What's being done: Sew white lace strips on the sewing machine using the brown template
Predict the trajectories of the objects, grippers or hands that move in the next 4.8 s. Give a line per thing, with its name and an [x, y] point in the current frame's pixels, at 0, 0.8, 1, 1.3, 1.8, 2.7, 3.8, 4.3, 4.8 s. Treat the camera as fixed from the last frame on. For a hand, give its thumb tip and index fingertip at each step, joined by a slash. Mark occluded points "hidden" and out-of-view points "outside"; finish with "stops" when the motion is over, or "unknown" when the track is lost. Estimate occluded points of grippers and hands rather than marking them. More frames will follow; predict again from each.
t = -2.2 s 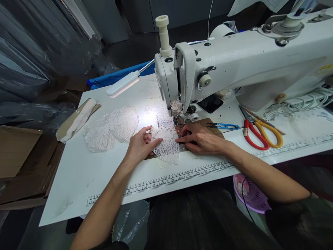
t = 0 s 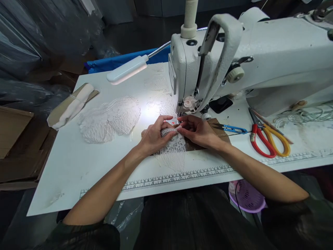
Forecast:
white lace piece: [172, 143] [174, 143] [174, 142] [177, 144] [179, 140] [178, 139] [178, 137] [178, 134] [174, 127]
left hand: [176, 134]/[173, 120] [174, 129]/[172, 117] [173, 127]/[172, 116] [174, 131]/[177, 134] [178, 137]/[179, 127] [177, 133]/[181, 124] [179, 135]/[181, 132] [178, 129]/[182, 124] [171, 122]/[172, 116]
right hand: [177, 130]/[176, 123] [190, 136]/[182, 133] [191, 144]/[181, 142] [190, 143]/[179, 141] [189, 140]/[180, 136] [189, 138]/[179, 133] [189, 139]/[179, 132] [187, 133]/[179, 127] [196, 131]/[189, 121]

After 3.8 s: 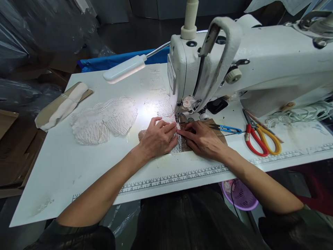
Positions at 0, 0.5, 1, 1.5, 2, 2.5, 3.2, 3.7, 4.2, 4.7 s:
white lace piece: [176, 138] [175, 134] [172, 127] [174, 127] [171, 128] [174, 127] [175, 128] [173, 125] stops
left hand: [177, 135]/[179, 132] [176, 129]/[179, 124] [169, 122]/[169, 116] [175, 138]/[172, 141] [171, 123]/[171, 123] [173, 136]/[177, 133] [176, 135]/[175, 136] [177, 141]/[177, 142] [178, 141]/[178, 143] [177, 143]/[176, 145]
right hand: [186, 139]/[177, 132] [185, 133]/[177, 127] [194, 131]/[187, 121] [193, 134]/[186, 124] [181, 130]/[177, 124] [182, 151]/[177, 141] [188, 140]/[178, 133] [188, 148]/[177, 143] [187, 149]/[178, 144] [187, 134]/[177, 130]

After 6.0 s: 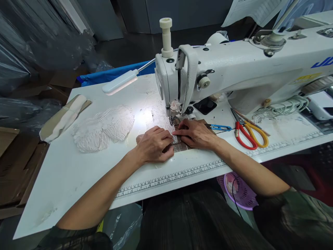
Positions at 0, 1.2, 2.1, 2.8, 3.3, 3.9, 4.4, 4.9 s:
white lace piece: [165, 123] [162, 119] [161, 115] [157, 113] [159, 115] stops
white lace piece: [104, 128] [104, 128] [104, 128] [104, 128] [104, 128] [104, 128] [106, 130] [155, 171]
left hand: [173, 147]/[174, 144] [172, 141]/[174, 132] [173, 138]/[172, 126] [174, 137]/[170, 119] [176, 139]/[166, 115] [142, 119]/[133, 119] [118, 123]/[116, 131] [150, 170]/[138, 172]

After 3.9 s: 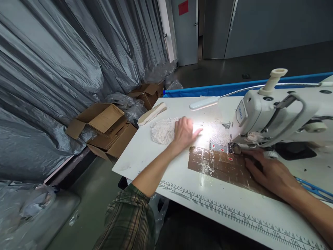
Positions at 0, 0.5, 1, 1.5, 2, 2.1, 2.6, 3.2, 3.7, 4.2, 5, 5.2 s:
white lace piece: [171, 131] [172, 129] [208, 182] [225, 192] [235, 168] [235, 168] [221, 165] [218, 165] stops
left hand: [202, 132]/[193, 129] [183, 128]/[181, 133] [213, 177]/[198, 173] [220, 172]/[216, 155] [223, 163]/[222, 161] [224, 168]/[222, 165] [221, 164]/[216, 153] [220, 159]/[212, 147] [223, 163]/[212, 148] [222, 163]/[211, 146] [218, 161]/[212, 148] [219, 157]/[215, 149]
right hand: [246, 160]/[240, 153] [246, 160]/[239, 155] [222, 204]/[213, 176] [248, 202]/[243, 201] [250, 161]/[254, 160] [252, 163]/[253, 161] [232, 159]/[229, 159] [238, 165]/[228, 156] [240, 168]/[228, 161] [240, 176]/[227, 171] stops

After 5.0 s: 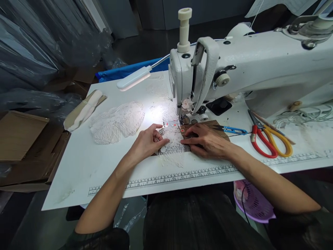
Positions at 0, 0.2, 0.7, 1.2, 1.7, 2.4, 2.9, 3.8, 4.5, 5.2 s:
white lace piece: [172, 144] [172, 144] [178, 144] [178, 139] [179, 139] [180, 140] [180, 136] [179, 130] [177, 128] [178, 132]
left hand: [171, 140]/[165, 129] [171, 136]/[167, 130] [179, 142]/[180, 133] [178, 134]/[181, 124] [178, 134]/[182, 124] [180, 134]/[181, 131] [180, 135]/[182, 130] [176, 133]/[177, 128] [182, 145]/[181, 136] [183, 137]/[180, 135]
right hand: [190, 147]/[180, 145] [190, 147]/[180, 145] [190, 146]/[180, 143] [188, 138]/[182, 136] [189, 138]/[182, 136] [188, 138]/[181, 134] [188, 135]/[181, 129] [200, 130]/[192, 124] [199, 135]/[191, 130] [186, 138]/[183, 131]

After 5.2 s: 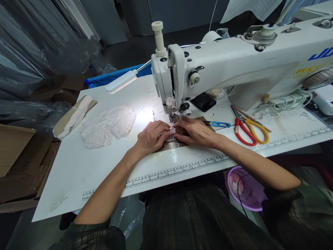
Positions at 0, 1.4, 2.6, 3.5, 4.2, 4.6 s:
white lace piece: [169, 129] [167, 124] [165, 121] [162, 118] [161, 113] [160, 111]
left hand: [172, 134]/[170, 132] [172, 136]/[172, 138] [175, 143]/[174, 141] [174, 141]/[173, 129] [175, 139]/[172, 125] [175, 139]/[172, 122]
right hand: [176, 134]/[173, 129] [181, 131]/[172, 126] [180, 135]/[172, 131] [180, 131]/[173, 126] [180, 130]/[172, 126] [182, 116]/[180, 122]

